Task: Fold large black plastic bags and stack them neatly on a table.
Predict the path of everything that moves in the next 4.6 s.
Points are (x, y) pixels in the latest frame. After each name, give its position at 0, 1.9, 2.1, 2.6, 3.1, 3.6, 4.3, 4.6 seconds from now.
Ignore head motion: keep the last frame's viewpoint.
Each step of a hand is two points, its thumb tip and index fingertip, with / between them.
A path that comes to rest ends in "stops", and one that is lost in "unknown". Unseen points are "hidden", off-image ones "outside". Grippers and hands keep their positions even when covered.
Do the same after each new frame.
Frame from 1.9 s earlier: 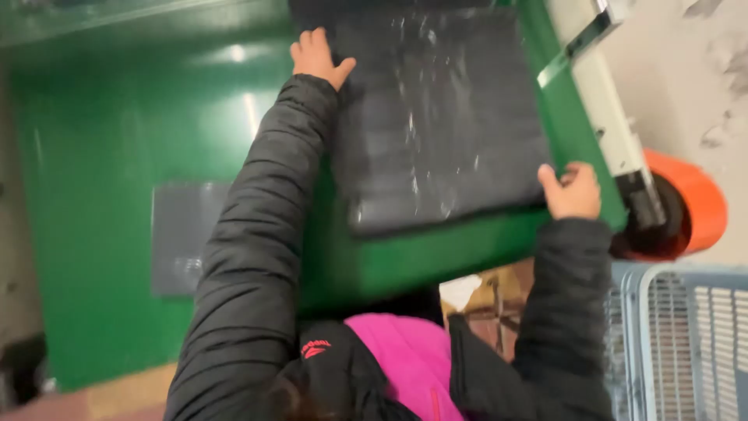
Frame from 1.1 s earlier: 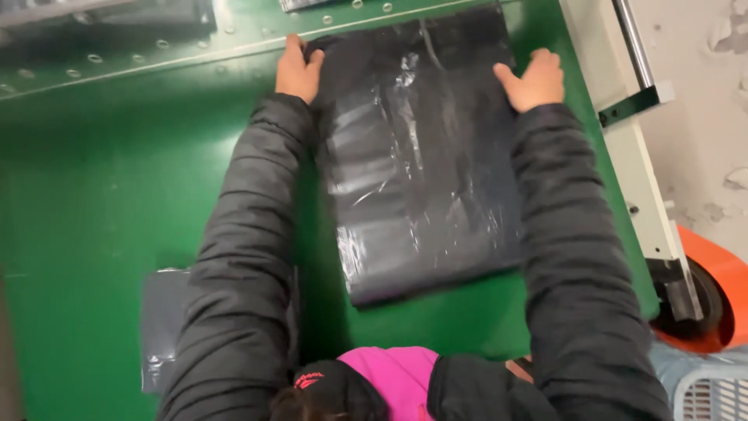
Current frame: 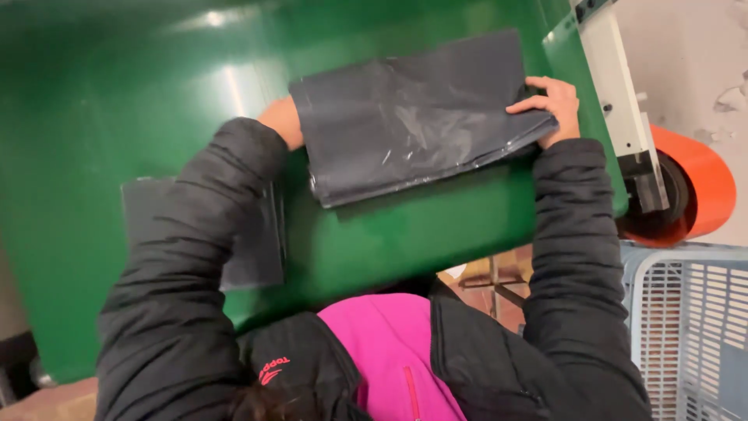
stack of black plastic bags: (415, 120) (451, 184) (451, 180) (146, 275) (168, 236) (556, 293) (635, 393) (647, 420)
stack of black plastic bags: (201, 236) (201, 236) (201, 236) (201, 236) (246, 247) (497, 292) hidden hidden
stack of black plastic bags: outside outside outside outside outside outside outside (193, 255)
stack of black plastic bags: outside outside outside outside outside outside outside (489, 176)
left hand: (319, 126)/(325, 110) (399, 130)/(390, 146) (407, 138)/(393, 120) (159, 239)/(127, 233) (166, 204)/(139, 197) (311, 272)/(296, 254) (266, 356)/(229, 332) (225, 372)/(219, 339)
right hand: (522, 114)/(512, 108) (501, 206)/(475, 194) (497, 203)/(472, 190) (335, 211)/(339, 183) (259, 220)/(274, 160) (579, 319)/(623, 309) (566, 304)/(595, 274) (424, 321)/(425, 283)

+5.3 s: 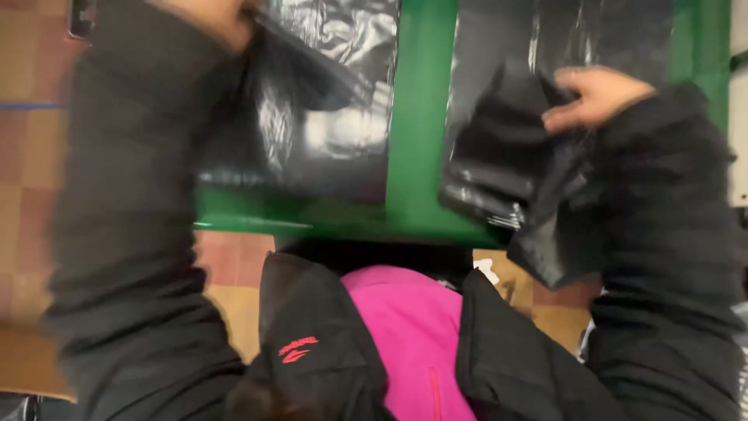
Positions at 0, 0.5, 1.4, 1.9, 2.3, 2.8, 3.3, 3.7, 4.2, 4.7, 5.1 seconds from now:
stack of black plastic bags: (306, 99) outside (306, 21) (379, 37) (385, 73) (372, 66) (354, 51) (296, 88) (275, 162) (261, 202) (356, 94)
stack of black plastic bags: (549, 129) (580, 39) (629, 49) (629, 49) (629, 49) (629, 49) (629, 49) (629, 49) (629, 49) (629, 49) (429, 100)
left hand: (240, 86)/(246, 71) (237, 46)/(180, 15) (207, 120)/(203, 124) (362, 81)/(348, 67) (367, 94)/(355, 78) (364, 4)/outside outside (235, 187)/(217, 137) (220, 192)/(247, 202) (208, 178)/(182, 162) (384, 195)/(400, 148)
right hand: (548, 134)/(545, 113) (507, 92)/(529, 58) (429, 114)/(438, 94) (443, 123)/(437, 95) outside outside (462, 84)/(445, 71) (382, 169)/(371, 127) (288, 249)/(279, 223) (373, 247)/(371, 224) (526, 186)/(529, 152)

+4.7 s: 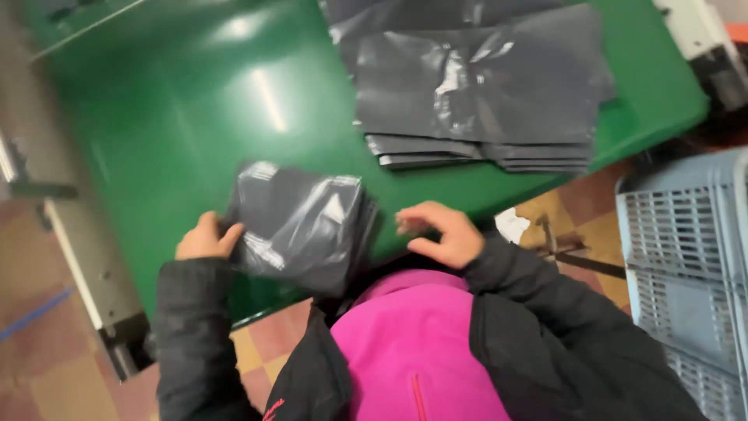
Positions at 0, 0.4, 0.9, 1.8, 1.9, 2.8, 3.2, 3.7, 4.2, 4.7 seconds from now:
stack of black plastic bags: (302, 226) (347, 100) stops
stack of black plastic bags: (473, 76) (442, 65) (437, 51) outside outside outside outside (443, 10) (455, 36) (469, 54)
left hand: (250, 223)/(224, 218) (406, 178)/(404, 130) (408, 137)/(407, 135) outside (396, 33)/(368, 32) outside outside (293, 5)/(351, 1) (395, 106)/(382, 69) (425, 21)/(420, 70)
right hand: (413, 229)/(403, 209) (537, 117)/(528, 83) (571, 115)/(549, 79) outside outside outside outside outside (521, 90)/(510, 64) (487, 129)/(480, 122)

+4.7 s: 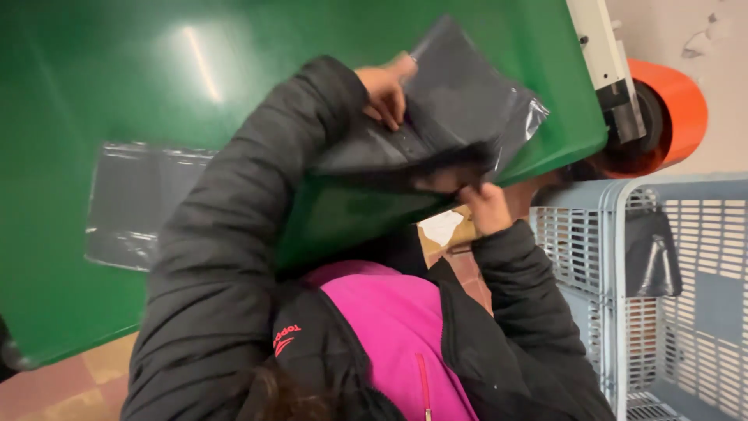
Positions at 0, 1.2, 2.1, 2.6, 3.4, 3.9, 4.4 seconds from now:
stack of black plastic bags: (146, 205) (146, 205) (615, 267) hidden hidden hidden hidden
stack of black plastic bags: (456, 117) (278, 109) (606, 241) (673, 240) stops
left hand: (414, 73)/(402, 119) (142, 95)/(108, 87) (330, 248)/(342, 226) (246, 310)/(291, 262) outside (157, 30)/(127, 43) (223, 45)/(210, 48)
right hand: (462, 189)/(455, 179) (257, 144)/(260, 114) (691, 304)/(717, 296) (657, 272)/(629, 268) outside (361, 2)/outside outside

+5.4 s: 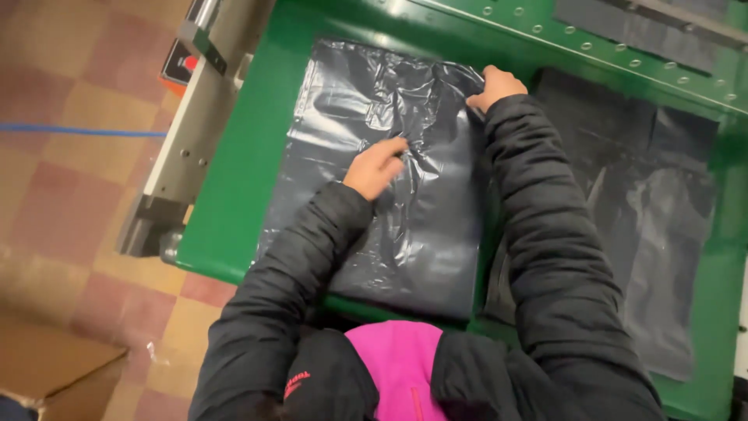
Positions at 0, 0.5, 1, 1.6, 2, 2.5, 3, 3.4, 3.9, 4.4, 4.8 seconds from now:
stack of black plastic bags: (386, 175) (352, 223) (329, 258) (352, 226) (308, 221) (438, 124) stops
stack of black plastic bags: (619, 222) (619, 222) (619, 222) (619, 222) (619, 222) (583, 239) (620, 207) (661, 153) (640, 140) (627, 133) (591, 147)
left hand: (398, 169)/(402, 148) (228, 116)/(282, 121) (236, 283)/(236, 275) (277, 175)/(293, 209) (258, 199)/(235, 191) (441, 255)/(428, 234) (477, 226)/(469, 209) (563, 210)/(574, 180) (571, 190)/(586, 157) (543, 40)/(560, 88) (515, 70)/(489, 62)
right hand: (466, 104)/(482, 85) (425, 293)/(420, 285) (312, 329)/(312, 281) (368, 280)/(362, 266) (478, 304)/(480, 286) (630, 311)/(639, 307) (693, 172)/(686, 178) (734, 103)/(744, 89) (708, 91)/outside (735, 125)/outside (623, 226)/(619, 208)

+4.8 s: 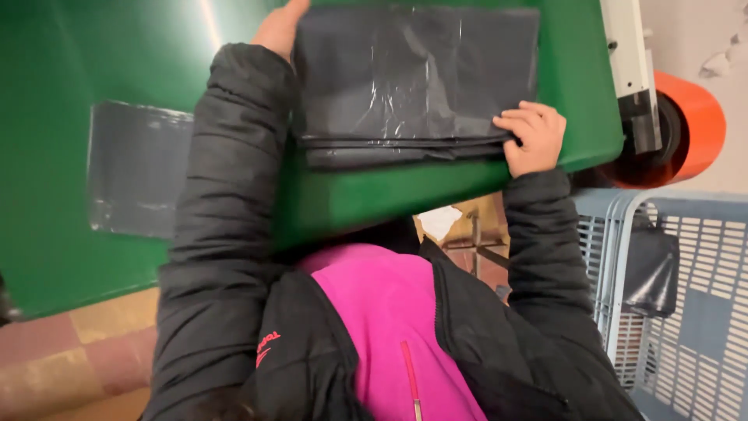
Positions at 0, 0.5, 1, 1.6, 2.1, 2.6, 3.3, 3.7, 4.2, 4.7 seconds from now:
stack of black plastic bags: (143, 170) (143, 170) (143, 170) (143, 170) (143, 170) (94, 187) (418, 300) (600, 374) (668, 402) hidden
stack of black plastic bags: (415, 84) (432, 108) (469, 131) (470, 137) (174, 118) (123, 129) (391, 249) (596, 354) (691, 403) hidden
left hand: (317, 11)/(297, 7) (363, 172)/(362, 168) (416, 71)/(413, 112) (435, 110)/(433, 92) (114, 84)/(87, 72) (158, 97)/(87, 68) (300, 218)/(296, 196) (537, 308)/(560, 304) (390, 260)/(391, 254) (313, 293)/(315, 283)
right hand: (511, 144)/(498, 127) (450, 185)/(444, 151) (468, 208)/(462, 190) (494, 170)/(493, 158) (277, 131)/(283, 102) (203, 194)/(179, 148) (365, 209)/(390, 156) unknown

